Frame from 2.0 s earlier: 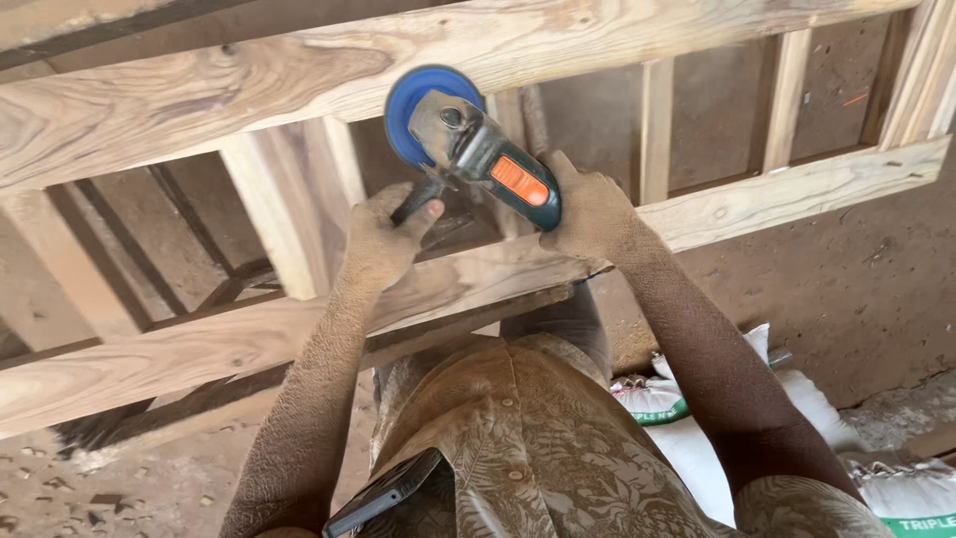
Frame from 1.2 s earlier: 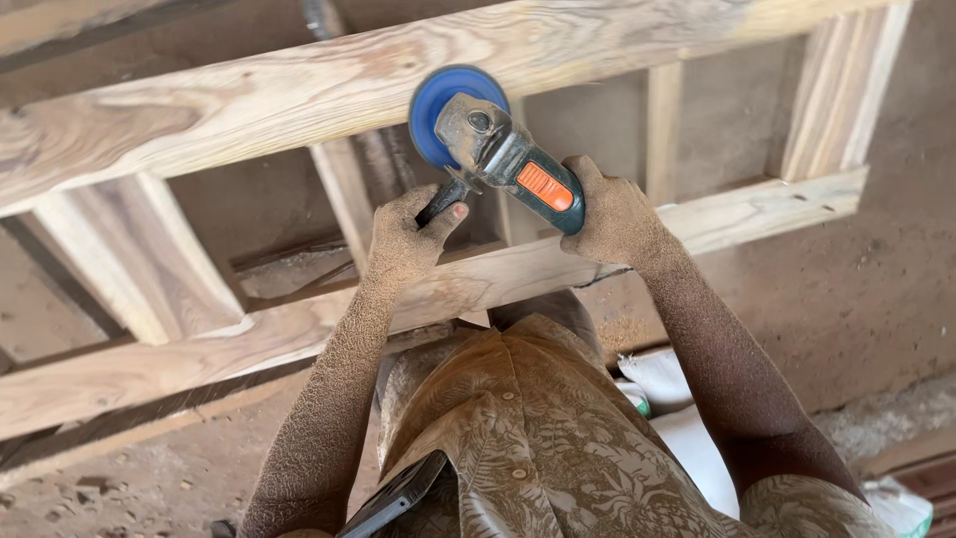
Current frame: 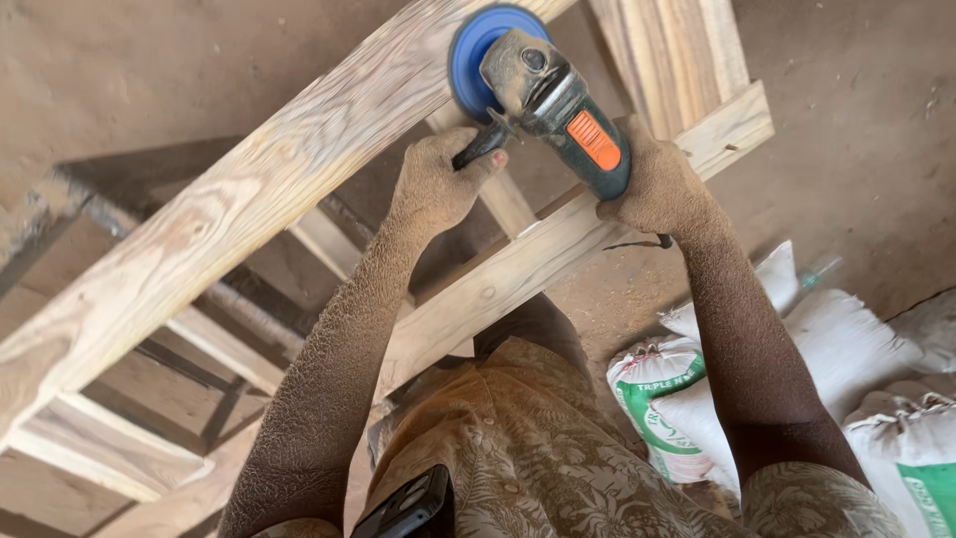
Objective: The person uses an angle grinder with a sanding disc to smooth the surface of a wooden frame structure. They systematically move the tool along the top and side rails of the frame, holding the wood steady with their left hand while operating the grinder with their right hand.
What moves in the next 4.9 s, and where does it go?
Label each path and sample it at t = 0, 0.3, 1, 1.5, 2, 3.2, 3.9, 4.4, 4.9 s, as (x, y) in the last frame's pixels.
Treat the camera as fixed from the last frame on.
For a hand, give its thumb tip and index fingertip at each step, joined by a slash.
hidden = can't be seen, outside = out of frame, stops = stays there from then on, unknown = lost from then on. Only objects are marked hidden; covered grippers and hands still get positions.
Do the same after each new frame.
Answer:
angle grinder with blue sanding disc: (550, 102) (568, 66) (548, 82) (535, 75) (585, 152) (603, 253) (660, 242) (712, 232) (734, 245)
wooden ladder-like frame: (336, 254) (336, 254) (336, 254) (336, 254) (336, 254) (336, 254) (119, 308) (167, 289) (204, 222)
left hand: (500, 159)/(488, 148) (512, 112)/(502, 118) (491, 121)/(473, 129) (488, 118)/(468, 130) (541, 181)/(515, 182) (546, 262)/(524, 238) (110, 217)/(63, 140) (49, 257)/(8, 180) (17, 236)/outside
right hand: (605, 216)/(610, 130) (612, 185)/(619, 111) (577, 198)/(594, 132) (574, 183)/(584, 120) (598, 260)/(617, 193) (588, 321)/(615, 271) unknown

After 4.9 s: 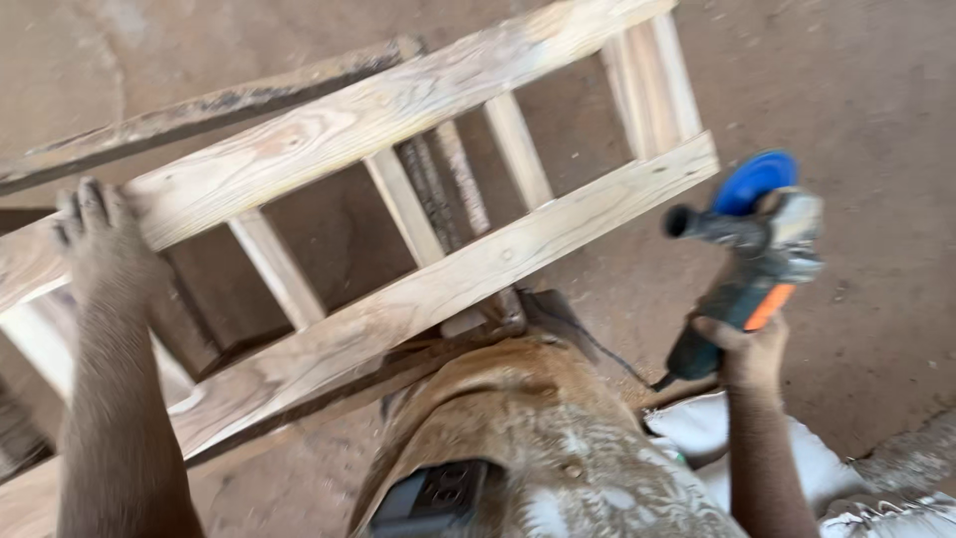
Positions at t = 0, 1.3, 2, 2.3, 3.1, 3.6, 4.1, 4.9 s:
angle grinder with blue sanding disc: (759, 262) (649, 246) (658, 277) (689, 250) (681, 231) (495, 249) (265, 343) (289, 325)
wooden ladder-like frame: (299, 262) (264, 352) stops
left hand: (161, 262)/(129, 191) (627, 269)/(605, 268) (633, 300)/(621, 291) (662, 276)/(642, 270) (647, 258)/(630, 257) (469, 286)/(461, 285) (254, 396)/(265, 388) (271, 377)/(275, 364)
right hand: (705, 323)/(727, 289) (674, 307)/(674, 256) (685, 335)/(684, 283) (707, 314)/(711, 264) (687, 294)/(695, 249) (541, 295)/(532, 241) (335, 373)/(313, 311) (362, 354)/(342, 295)

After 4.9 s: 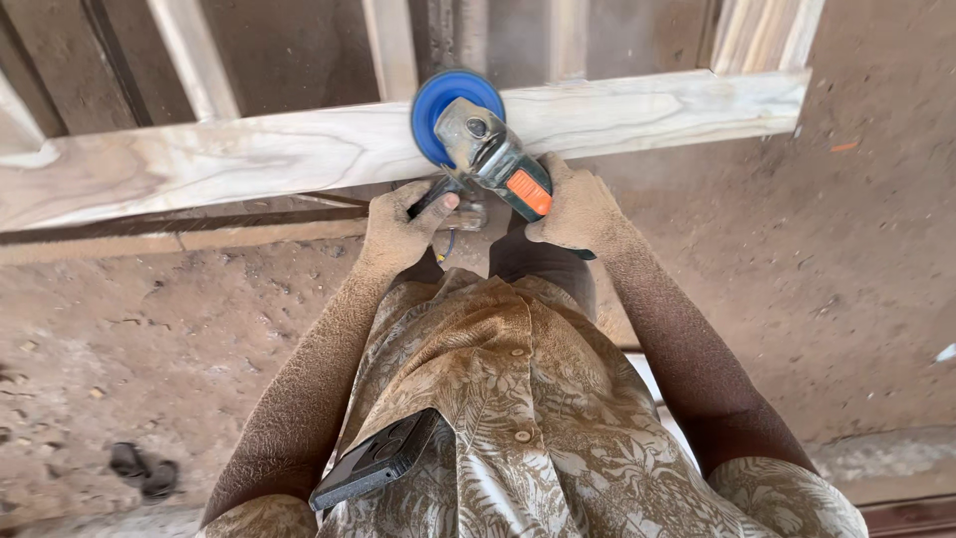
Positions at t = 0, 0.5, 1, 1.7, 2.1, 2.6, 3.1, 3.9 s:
angle grinder with blue sanding disc: (490, 155) (618, 206) (709, 238) (684, 201) (708, 211) (677, 191) (574, 154) (480, 99)
left hand: (456, 197)/(450, 183) (582, 238)/(565, 227) (679, 260)/(660, 251) (666, 215)/(656, 207) (687, 217)/(667, 207) (655, 202)/(636, 195) (546, 184)/(533, 169) (454, 156)/(447, 157)
right hand: (535, 231)/(543, 162) (631, 283)/(653, 228) (703, 309)/(724, 264) (696, 274)/(709, 232) (698, 277)/(720, 240) (675, 261)/(692, 228) (609, 228)/(614, 165) (544, 169)/(527, 89)

